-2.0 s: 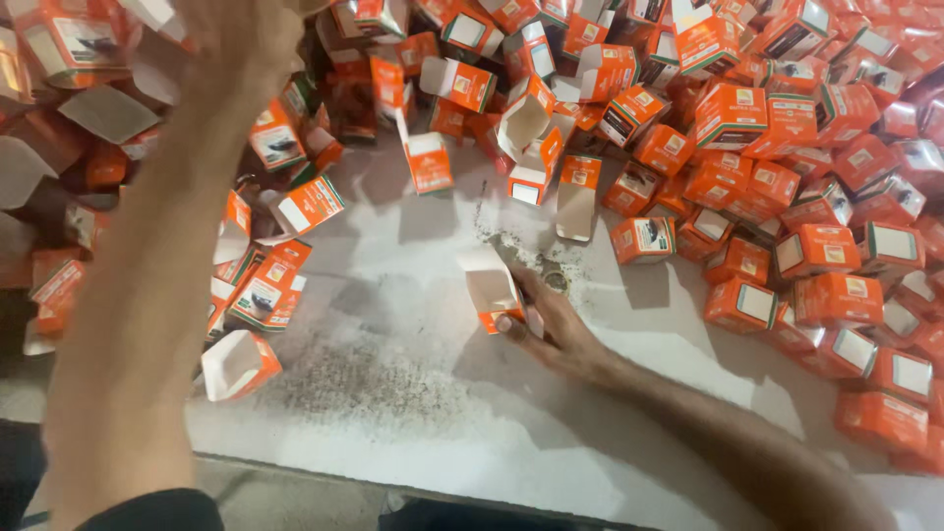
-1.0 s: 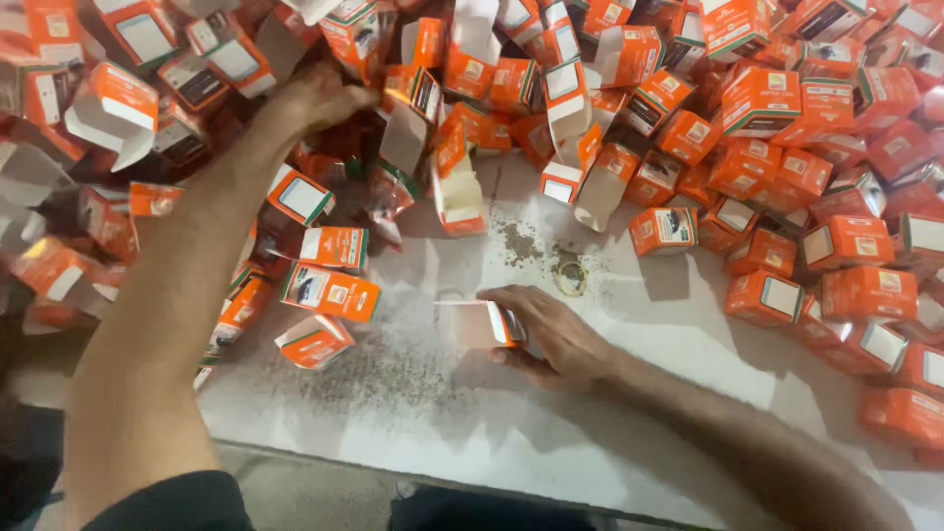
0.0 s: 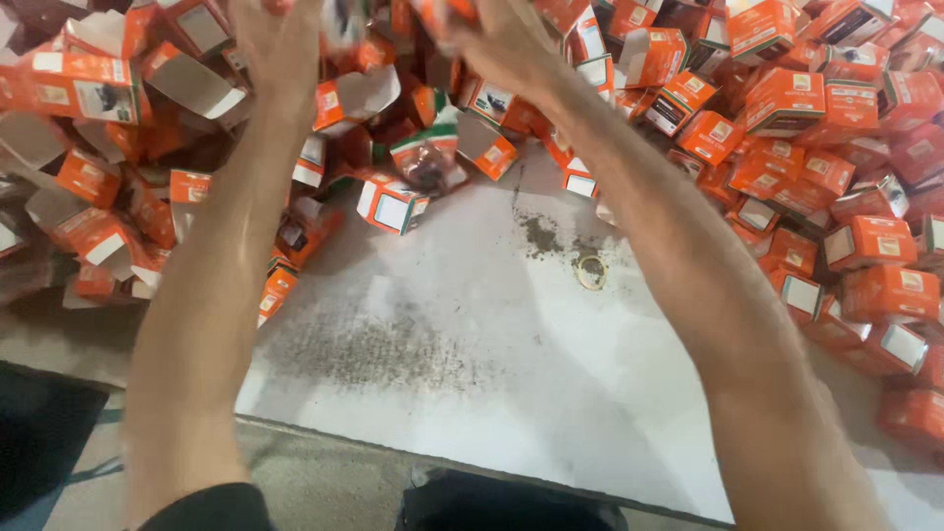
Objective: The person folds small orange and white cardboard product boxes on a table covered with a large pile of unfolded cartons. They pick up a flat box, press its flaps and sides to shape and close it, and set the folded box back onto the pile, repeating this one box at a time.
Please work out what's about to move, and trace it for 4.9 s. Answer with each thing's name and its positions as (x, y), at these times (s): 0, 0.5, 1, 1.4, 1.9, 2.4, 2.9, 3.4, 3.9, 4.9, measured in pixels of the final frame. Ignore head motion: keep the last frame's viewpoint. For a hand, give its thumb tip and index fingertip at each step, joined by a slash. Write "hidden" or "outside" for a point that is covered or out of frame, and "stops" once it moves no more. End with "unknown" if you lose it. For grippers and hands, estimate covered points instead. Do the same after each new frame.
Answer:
orange and white cardboard box: (443, 15) (499, 224) (561, 302) (561, 312) (554, 303) (550, 293) (548, 292) (562, 301) (563, 293) (730, 203)
orange and white cardboard box: hidden (512, 180) (512, 180) (512, 180) (512, 180) (512, 180) (512, 180) (512, 180) (512, 180) (567, 269)
orange and green plastic packet: (428, 155) (453, 149) (490, 271) (558, 303) (551, 309) hidden hidden hidden hidden hidden
left hand: outside (445, 218)/(455, 153) (469, 282)/(476, 267) (544, 337)/(558, 306) (548, 308)/(538, 262) (549, 304)/(555, 273) (543, 279)/(543, 283) (565, 330)/(577, 280) (550, 302)/(552, 302) (545, 196)/(566, 169)
right hand: (436, 11)/outside (504, 253)/(508, 210) (560, 336)/(563, 302) (556, 343)/(552, 303) (553, 342)/(562, 295) (580, 333)/(565, 281) (581, 328)/(572, 297) (575, 325)/(589, 280) (569, 319)/(587, 269) (577, 290)/(591, 247)

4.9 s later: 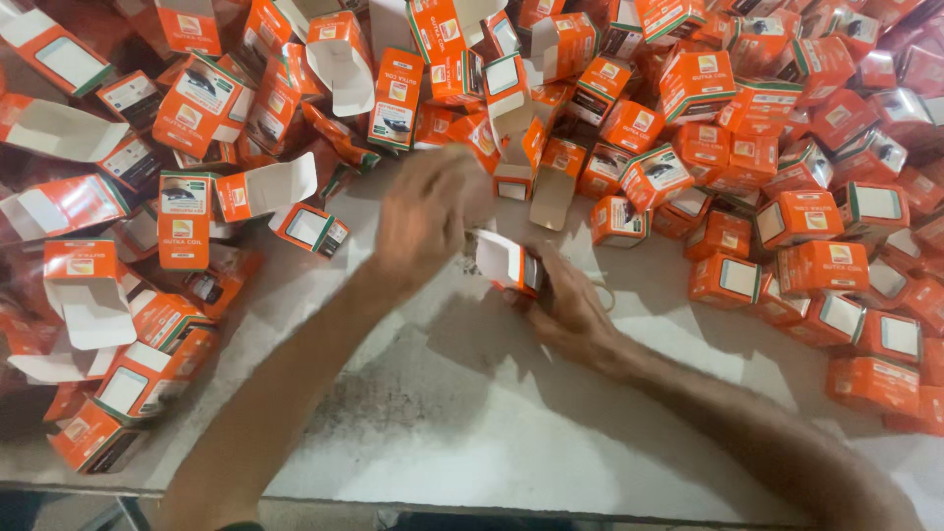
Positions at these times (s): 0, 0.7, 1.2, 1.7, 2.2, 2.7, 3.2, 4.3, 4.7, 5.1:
orange and white cardboard box: (509, 265) (505, 285) (517, 281) (515, 275) (507, 285) (499, 281) (493, 278) (499, 288) (597, 139) (648, 132)
orange and white cardboard box: hidden hidden (433, 223) (433, 223) (433, 223) (433, 223) (433, 223) (433, 223) (468, 272) (479, 281)
orange and green plastic packet: hidden (448, 156) (501, 292) (512, 280) (497, 283) (496, 283) hidden hidden hidden hidden
left hand: (457, 197)/(473, 165) (440, 179)/(450, 148) (487, 321)/(499, 299) (518, 280)/(510, 270) (495, 278)/(493, 250) (483, 287)/(477, 266) (483, 264)/(492, 263) (475, 314)/(478, 289) (452, 280)/(476, 243) (343, 210)/(342, 143)
right hand: (512, 294)/(521, 245) (508, 314)/(514, 260) (510, 309)/(515, 260) (517, 309)/(518, 263) (505, 322)/(515, 266) (504, 315)/(528, 253) (514, 305)/(503, 259) (524, 310)/(506, 261) (488, 320)/(522, 225) (496, 307)/(498, 248)

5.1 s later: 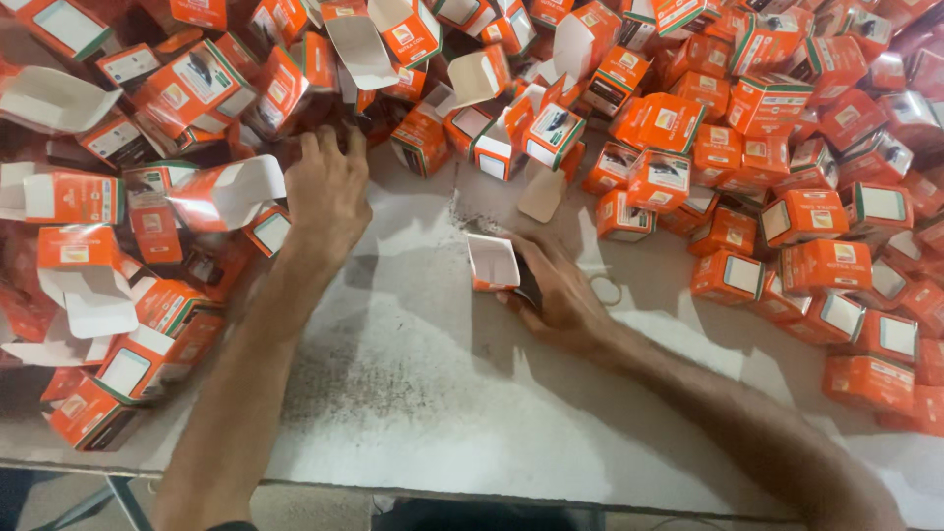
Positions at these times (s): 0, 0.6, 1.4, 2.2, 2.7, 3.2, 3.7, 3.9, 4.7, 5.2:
orange and white cardboard box: (497, 265) (516, 266) (502, 269) (490, 275) (485, 268) (490, 270) (502, 280) (516, 278) (733, 108) (733, 108)
orange and white cardboard box: (420, 140) (420, 140) (420, 140) (420, 140) (420, 140) (420, 140) (420, 140) (420, 140) (428, 143) (519, 267)
orange and green plastic packet: (327, 140) (499, 259) (493, 266) hidden hidden hidden hidden hidden hidden hidden
left hand: (350, 193)/(352, 126) (484, 301)/(502, 272) (489, 284)/(486, 249) (496, 277)/(492, 251) (482, 267)/(492, 230) (493, 253)/(499, 250) (477, 294)/(501, 265) (488, 294)/(495, 279) (443, 160)/(415, 129) (452, 235)/(432, 193)
right hand: (502, 295)/(506, 237) (517, 292)/(506, 248) (509, 303)/(509, 247) (506, 307)/(522, 237) (518, 303)/(507, 253) (505, 297)/(509, 265) (519, 303)/(527, 262) (511, 300)/(526, 262) (513, 306)/(521, 248) (516, 302)/(522, 255)

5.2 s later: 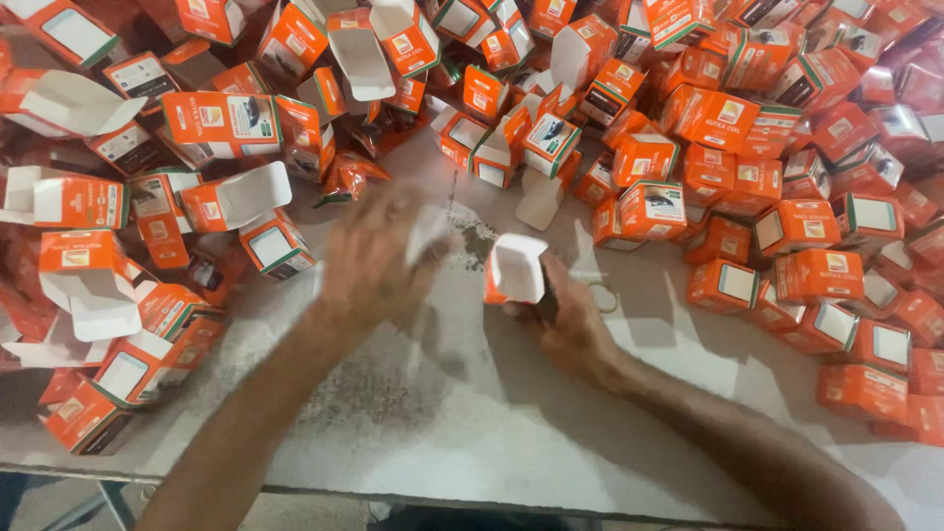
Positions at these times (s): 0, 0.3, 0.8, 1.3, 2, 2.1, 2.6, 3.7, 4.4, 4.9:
orange and white cardboard box: (516, 273) (506, 282) (530, 291) (515, 279) (495, 276) (495, 274) (498, 284) (523, 174) hidden hidden
orange and white cardboard box: hidden hidden hidden hidden (496, 156) (496, 156) (496, 156) (496, 156) (496, 156) (514, 234)
orange and white cardboard box: (550, 145) (550, 145) (550, 145) (550, 145) (550, 145) (550, 145) (550, 145) (569, 128) (754, 42) hidden
orange and green plastic packet: (351, 177) (382, 188) (515, 292) (509, 285) (488, 283) (489, 280) hidden hidden hidden hidden
left hand: (450, 240)/(430, 199) (393, 202)/(385, 174) (499, 308)/(505, 295) (515, 287)/(503, 281) (477, 289)/(508, 259) (469, 254)/(499, 260) (489, 316)/(504, 279) (476, 296)/(475, 258) (474, 281)/(473, 241) (500, 226)/(500, 204)
right hand: (513, 308)/(519, 261) (502, 313)/(512, 264) (507, 310)/(511, 262) (517, 307)/(514, 266) (518, 313)/(508, 264) (516, 311)/(506, 265) (515, 316)/(525, 273) (510, 206)/(529, 146) (735, 89)/(798, 32) (500, 278)/(541, 193)

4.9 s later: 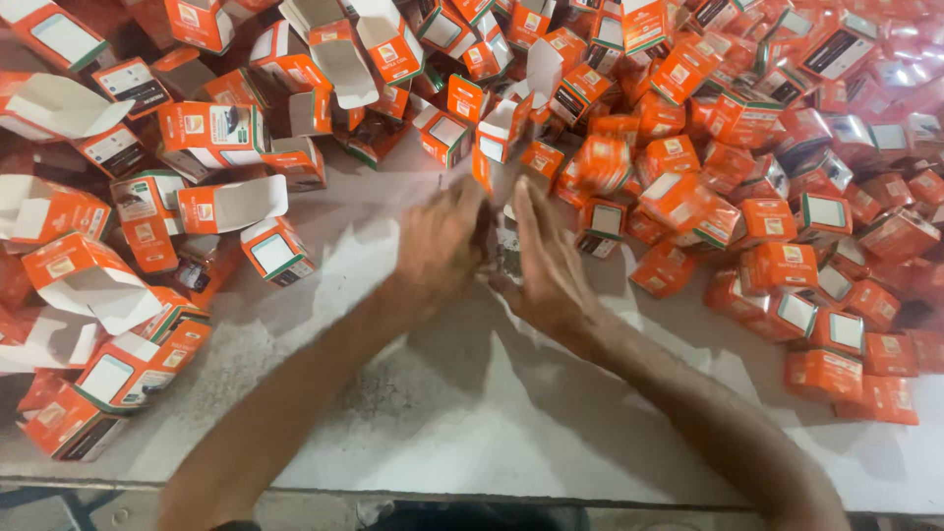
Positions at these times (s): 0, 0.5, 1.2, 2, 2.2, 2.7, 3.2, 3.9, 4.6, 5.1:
orange and white cardboard box: (496, 229) (468, 259) (467, 281) (469, 273) (463, 266) (457, 270) (455, 271) (461, 280) (462, 279) (481, 289)
orange and green plastic packet: (373, 137) (369, 131) (376, 156) (469, 273) (464, 270) (462, 275) hidden hidden hidden hidden
left hand: (482, 223)/(482, 202) (408, 148)/(399, 115) (383, 192)/(365, 162) (462, 278)/(458, 265) (457, 269)/(456, 251) (456, 259)/(453, 257) (454, 261)/(461, 254) (444, 286)/(455, 269) (455, 313)/(458, 290) (456, 321)/(473, 288)
right hand: (483, 271)/(520, 189) (470, 287)/(480, 238) (478, 305)/(477, 254) (484, 305)/(469, 253) (478, 308)/(471, 249) (477, 298)/(477, 252) (479, 299)/(468, 259) (479, 307)/(488, 265) (471, 309)/(478, 233) (506, 314)/(485, 235)

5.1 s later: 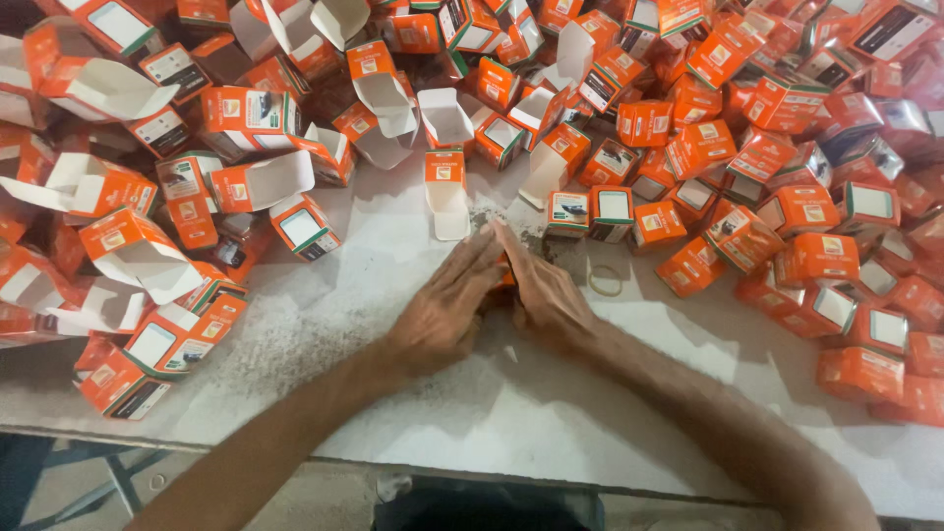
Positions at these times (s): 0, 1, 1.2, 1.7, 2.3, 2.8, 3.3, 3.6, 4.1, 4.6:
orange and white cardboard box: (503, 273) (683, 93) (646, 164) stops
orange and white cardboard box: (445, 177) (466, 190) (502, 251) (485, 256) (491, 245) (490, 246) (477, 242) (479, 244) (488, 253) (490, 248)
left hand: (477, 303)/(495, 271) (449, 201)/(459, 170) (466, 225)/(479, 203) (370, 89)/(362, 56) (475, 298)/(491, 257) (483, 256)/(478, 233) (472, 248)/(476, 223) (473, 237)/(483, 230) (479, 274)/(484, 244) (476, 290)/(474, 257)
right hand: (527, 299)/(509, 218) (522, 242)/(567, 163) (498, 271)/(500, 214) (478, 286)/(485, 223) (489, 288)/(492, 242) (493, 283)/(492, 235) (496, 285)/(488, 237) (490, 281)/(489, 242) (500, 288)/(511, 235) (523, 265)/(513, 213)

